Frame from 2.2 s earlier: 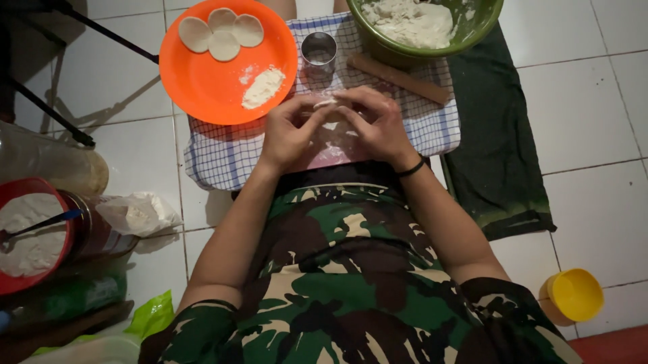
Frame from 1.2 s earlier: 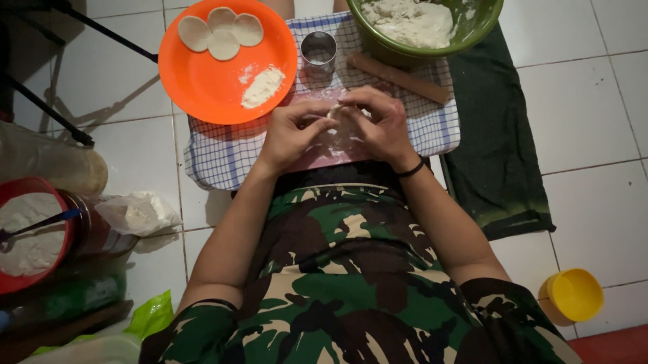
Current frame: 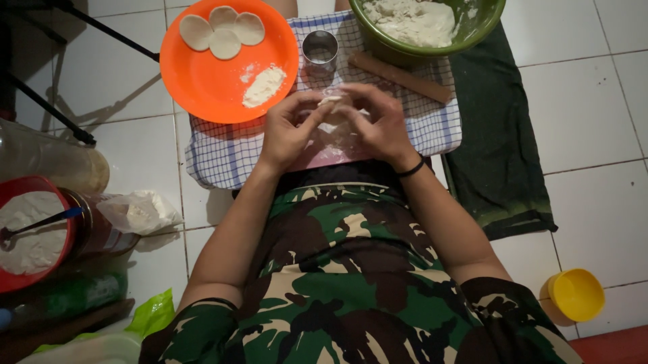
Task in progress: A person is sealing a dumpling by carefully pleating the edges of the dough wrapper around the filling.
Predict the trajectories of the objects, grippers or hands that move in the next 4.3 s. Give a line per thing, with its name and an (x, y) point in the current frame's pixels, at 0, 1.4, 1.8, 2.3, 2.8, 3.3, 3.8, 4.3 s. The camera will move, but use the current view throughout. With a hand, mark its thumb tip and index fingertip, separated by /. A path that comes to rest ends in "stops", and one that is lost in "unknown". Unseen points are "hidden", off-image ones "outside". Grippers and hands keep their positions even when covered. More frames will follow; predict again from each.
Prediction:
left hand: (332, 106)/(327, 95) (338, 116)/(328, 88) (337, 123)/(333, 112) (335, 119)/(332, 112) (340, 114)/(333, 106) (335, 115)/(330, 110) (333, 114)/(330, 111) (332, 111)/(329, 102)
right hand: (338, 109)/(340, 85) (340, 108)/(336, 86) (338, 110)/(333, 100) (343, 109)/(332, 105) (340, 107)/(337, 92) (343, 109)/(332, 98) stops

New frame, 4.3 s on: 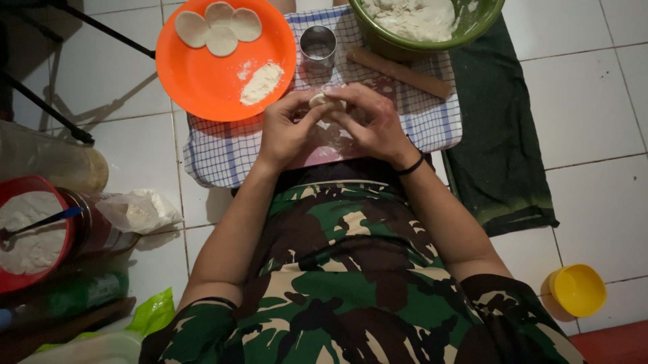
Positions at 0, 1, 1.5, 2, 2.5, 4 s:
left hand: (329, 106)/(327, 97) (316, 93)/(315, 82) (331, 106)/(322, 92) (332, 105)/(329, 92) (328, 103)/(326, 90) (333, 109)/(328, 99)
right hand: (331, 115)/(324, 96) (333, 106)/(334, 81) (337, 104)/(331, 94) stops

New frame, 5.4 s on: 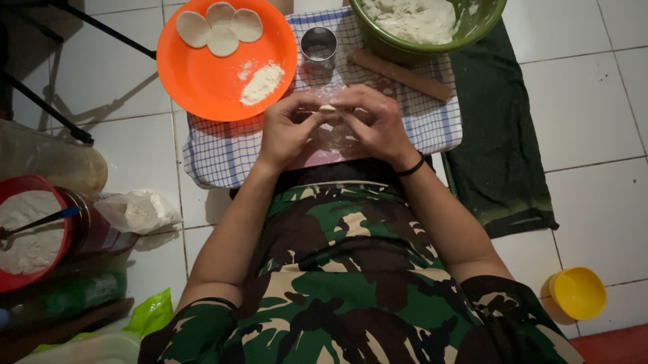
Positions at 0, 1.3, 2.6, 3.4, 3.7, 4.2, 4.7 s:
left hand: (333, 110)/(327, 102) (325, 98)/(327, 98) (336, 115)/(333, 114) (336, 114)/(335, 117) (328, 106)/(330, 110) (333, 114)/(335, 109) (328, 109)/(331, 109)
right hand: (336, 111)/(332, 102) (333, 110)/(333, 106) (337, 105)/(334, 88) (338, 113)/(329, 102) (332, 111)/(329, 88) (338, 104)/(335, 93) (334, 111)/(336, 79)

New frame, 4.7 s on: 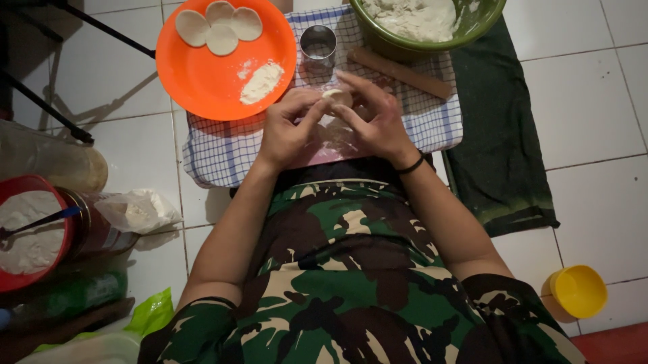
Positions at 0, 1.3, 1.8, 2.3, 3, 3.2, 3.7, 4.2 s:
small white dough wrapper: (337, 99) (338, 105) (336, 114) (334, 113) (337, 111) (332, 115) stops
left hand: (327, 106)/(330, 106) (342, 118)/(338, 108) (337, 129)/(338, 117) (337, 128)/(330, 128) (335, 125)/(335, 125) (335, 126)/(331, 129) (333, 129)/(330, 131) (337, 126)/(330, 132)
right hand: (333, 109)/(335, 76) (336, 106)/(329, 89) (345, 112)/(327, 93) (342, 110)/(327, 101) (336, 116)/(328, 95) (331, 118)/(326, 106) stops

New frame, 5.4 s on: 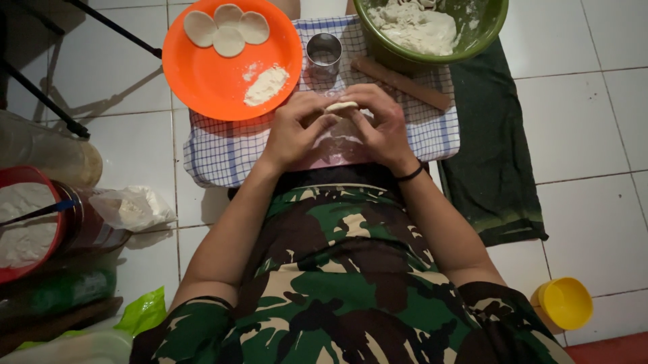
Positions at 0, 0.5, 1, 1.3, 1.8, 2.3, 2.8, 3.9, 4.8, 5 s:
left hand: (339, 118)/(338, 106) (339, 119)/(336, 109) (336, 114)/(332, 107) (335, 115)/(329, 107) (339, 114)/(331, 106) (340, 119)/(332, 109) (339, 116)/(329, 102) (339, 118)/(334, 104) (325, 108)/(332, 101) (331, 112)/(332, 100)
right hand: (343, 107)/(339, 99) (343, 109)/(341, 91) (338, 112)/(335, 93) (338, 112)/(338, 89) (336, 111)/(335, 96) (338, 114)/(337, 109) (337, 115)/(343, 83) (340, 114)/(343, 97) (347, 104)/(347, 95) (343, 107)/(342, 98)

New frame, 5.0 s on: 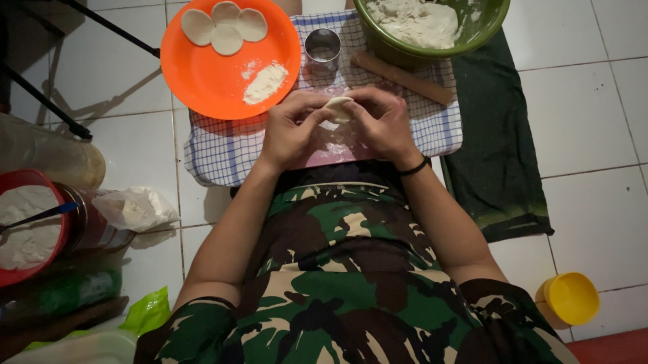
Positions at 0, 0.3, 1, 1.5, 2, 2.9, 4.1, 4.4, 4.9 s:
left hand: (332, 111)/(333, 99) (335, 117)/(329, 105) (338, 118)/(329, 105) (335, 112)/(335, 106) (334, 109)/(335, 107) (336, 114)/(334, 108) (337, 114)/(332, 103) (336, 113)/(331, 105) (319, 99)/(321, 86)
right hand: (343, 106)/(342, 97) (340, 108)/(339, 100) (339, 110)/(340, 99) (338, 115)/(338, 106) (338, 116)/(337, 107) (338, 118)/(336, 106) (343, 125)/(344, 106) (339, 119)/(337, 101) (337, 115)/(341, 103)

